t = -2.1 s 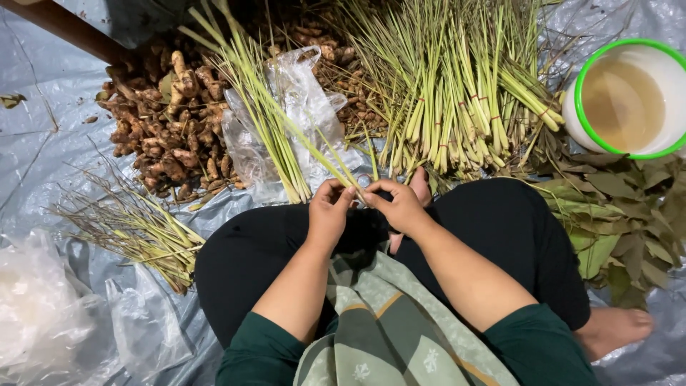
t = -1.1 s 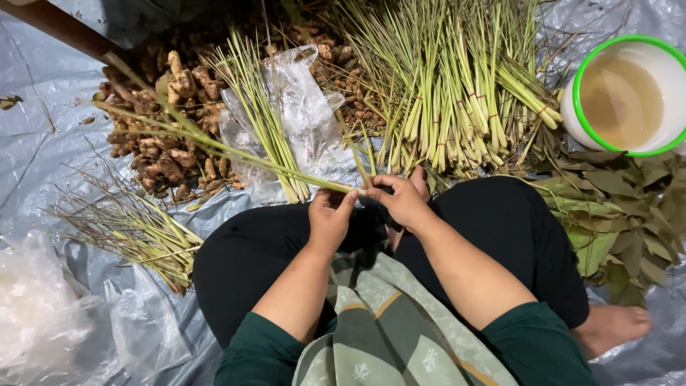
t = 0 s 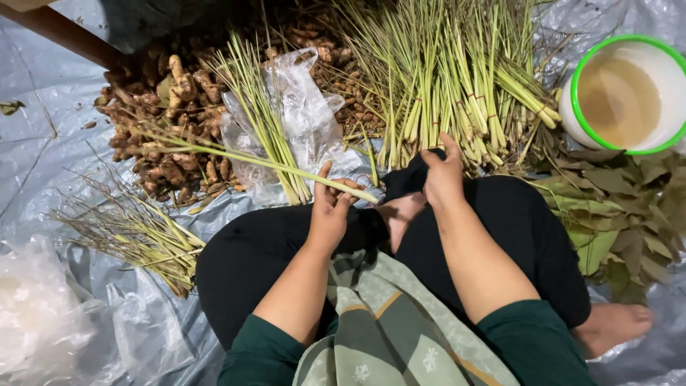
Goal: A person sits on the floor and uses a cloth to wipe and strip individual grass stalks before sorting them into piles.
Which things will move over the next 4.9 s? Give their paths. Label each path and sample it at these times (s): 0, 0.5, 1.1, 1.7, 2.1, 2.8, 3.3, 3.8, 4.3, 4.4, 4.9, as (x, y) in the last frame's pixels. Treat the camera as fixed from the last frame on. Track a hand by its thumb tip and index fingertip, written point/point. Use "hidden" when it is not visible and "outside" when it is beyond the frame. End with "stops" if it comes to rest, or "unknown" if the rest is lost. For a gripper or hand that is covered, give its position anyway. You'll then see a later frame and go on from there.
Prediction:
pale green lemongrass stalk: (268, 164) (278, 142) (268, 132) (274, 131) (396, 95) (395, 107) (372, 97) (384, 95) (429, 106) (415, 104) (406, 104)
black cloth: (408, 176) (355, 199) (359, 200) (361, 201) (375, 179) (373, 176) (393, 169) (364, 180) (392, 158) (374, 173) (370, 175)
left hand: (346, 195)/(328, 165) (350, 189)/(344, 185) (350, 185)/(347, 185) (345, 186)/(345, 173) (344, 185)/(343, 193) (371, 209)/(373, 209) (362, 199)/(369, 197) (367, 206)/(370, 205) (378, 218)/(380, 215) (370, 208)/(367, 203) (379, 210)/(373, 201)
right hand: (426, 151)/(448, 134) (345, 207)/(353, 185) (360, 200)/(363, 215) (358, 204)/(354, 201) (373, 176)/(368, 199) (371, 176)/(362, 177) (400, 153)/(390, 152) (362, 186)/(359, 191) (407, 138)/(396, 148) (385, 166)/(399, 165) (369, 174)/(365, 167)

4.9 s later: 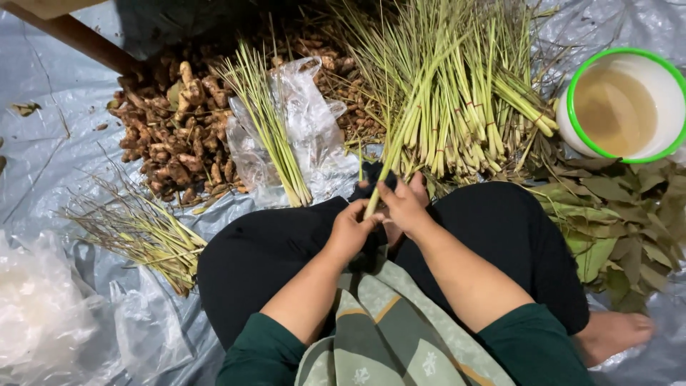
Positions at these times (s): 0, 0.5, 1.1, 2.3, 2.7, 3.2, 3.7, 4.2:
pale green lemongrass stalk: (413, 113) (340, 103) (313, 104) (442, 133) (439, 119) (446, 137) (421, 123) (450, 133)
black cloth: (375, 181) (387, 185) (364, 198) (399, 183) (372, 191) (403, 174) (376, 188) (413, 167)
left hand: (383, 216)/(377, 207) (364, 193)/(349, 198) (359, 190)/(338, 194) (393, 222)/(399, 228) (369, 205)/(377, 219) (381, 207)/(391, 219) (380, 210)/(370, 211) (390, 226)/(381, 219)
right hand: (374, 180)/(370, 173) (387, 183)/(391, 167) (374, 204)/(372, 180) (432, 153)/(418, 162) (376, 187)/(373, 191) (430, 151)/(423, 161) (381, 182)/(381, 187) (434, 149)/(432, 163)

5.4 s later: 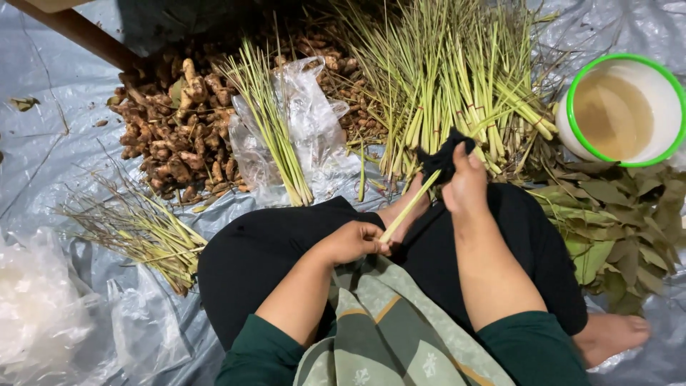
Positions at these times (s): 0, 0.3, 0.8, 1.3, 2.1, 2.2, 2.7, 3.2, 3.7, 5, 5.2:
pale green lemongrass stalk: (463, 145) (407, 172) (436, 168) (438, 179) (389, 113) (404, 121) (414, 137) (411, 133) (429, 150) (431, 183) (434, 181)
black cloth: (443, 157) (395, 183) (437, 159) (456, 155) (390, 177) (370, 187) (386, 182) (382, 186) (407, 173) (458, 154) (465, 152)
left hand: (387, 249)/(388, 244) (385, 222)/(389, 218) (387, 228)/(389, 223) (387, 232)/(390, 227) (363, 203)/(362, 196) (366, 207)/(365, 205) (377, 212)/(375, 205) (373, 211)/(372, 206) (382, 227)/(378, 222) (388, 229)/(391, 230) (385, 229)/(388, 231)
right hand: (463, 145)/(453, 147) (411, 163)/(405, 169) (459, 139)/(451, 142) (490, 135)/(481, 136) (419, 160)/(399, 163) (366, 179)/(364, 187) (389, 174)/(388, 172) (387, 183)/(389, 180) (410, 161)/(412, 163) (480, 137)/(472, 140) (491, 135)/(481, 137)

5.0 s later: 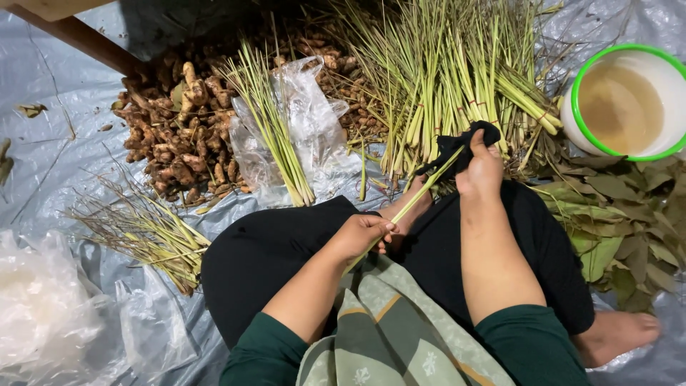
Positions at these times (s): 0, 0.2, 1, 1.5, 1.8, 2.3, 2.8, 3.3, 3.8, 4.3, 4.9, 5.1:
pale green lemongrass stalk: (434, 178) (437, 176) (391, 183) (408, 179) (418, 180) (417, 171) (402, 189) (412, 187) (421, 193) (337, 159) (262, 147) (230, 157)
black cloth: (461, 148) (468, 146) (399, 168) (423, 160) (445, 151) (483, 140) (402, 170) (421, 163) (463, 148) (466, 145) (337, 210) (343, 217)
left hand: (391, 225)/(394, 226) (388, 225)/(391, 227) (382, 212)/(377, 205) (387, 218)/(382, 211) (391, 222)/(385, 214) (383, 216)/(381, 211) (383, 215)/(386, 216) (386, 218)/(390, 221) (389, 224)/(392, 227) (344, 188)/(348, 186) (297, 176)/(299, 170) (251, 172)/(253, 165)
right hand: (484, 129)/(475, 133) (495, 128)/(484, 130) (406, 151)/(415, 151) (437, 144)/(442, 143) (471, 135)/(468, 134) (520, 130)/(498, 126) (425, 157)/(418, 157) (441, 148)/(445, 151) (493, 127)/(483, 136) (502, 129)/(485, 128) (332, 220)/(339, 212) (342, 232)/(345, 224)

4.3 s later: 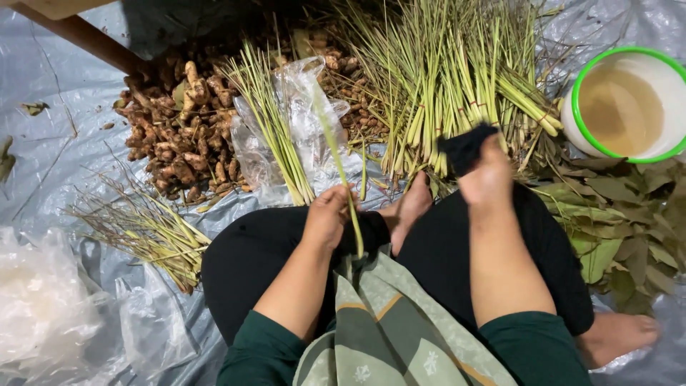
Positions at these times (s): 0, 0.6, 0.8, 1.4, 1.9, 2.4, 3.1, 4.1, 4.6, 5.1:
pale green lemongrass stalk: (338, 161) (262, 148) (230, 158) (240, 141) (255, 154) (253, 146) (249, 126) (280, 132) stops
black cloth: (466, 148) (337, 212) (343, 218) (340, 211) (368, 197) (362, 205) (374, 199) (411, 200) (499, 194) hidden
left hand: (344, 190)/(349, 188) (297, 177)/(300, 171) (252, 173)/(254, 166) (285, 173)/(287, 172) (322, 180)/(318, 176) (319, 179)/(315, 175) (289, 163)/(271, 156) (285, 160)/(277, 155) (291, 159)/(287, 156) (297, 160)/(295, 157)
right hand: (502, 132)/(485, 131) (332, 221)/(339, 213) (341, 234)/(344, 226) (340, 216)/(339, 209) (367, 184)/(376, 188) (367, 188)/(365, 205) (372, 190)/(374, 187) (397, 191)/(396, 188) (499, 165)/(497, 165) (471, 166)/(470, 167)

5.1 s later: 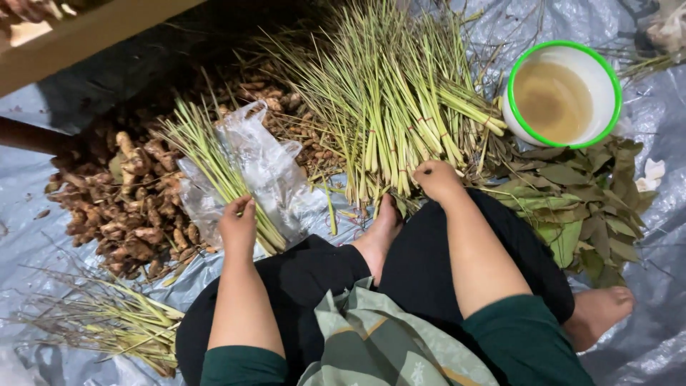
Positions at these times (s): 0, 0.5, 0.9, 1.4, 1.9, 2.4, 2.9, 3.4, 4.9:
lemongrass stalk with dry leaves: (405, 113) (342, 162) (293, 174) (315, 186) (347, 174) (365, 184) (354, 177) (353, 172) (278, 177)
left hand: (250, 203)/(248, 199) (324, 222)/(327, 223) (333, 234)/(329, 223) (340, 236)/(338, 225) (354, 245)/(356, 237) (357, 250)/(354, 242) (362, 256)/(357, 244) (359, 257)/(354, 251) (337, 230)/(333, 230)
right hand: (418, 174)/(418, 174) (352, 242)/(355, 241) (339, 257)/(344, 256) (352, 221)/(345, 214) (353, 224)/(352, 212) (360, 217)/(361, 218) (355, 224)/(359, 223) (350, 235)/(350, 227) (351, 231)/(352, 225)

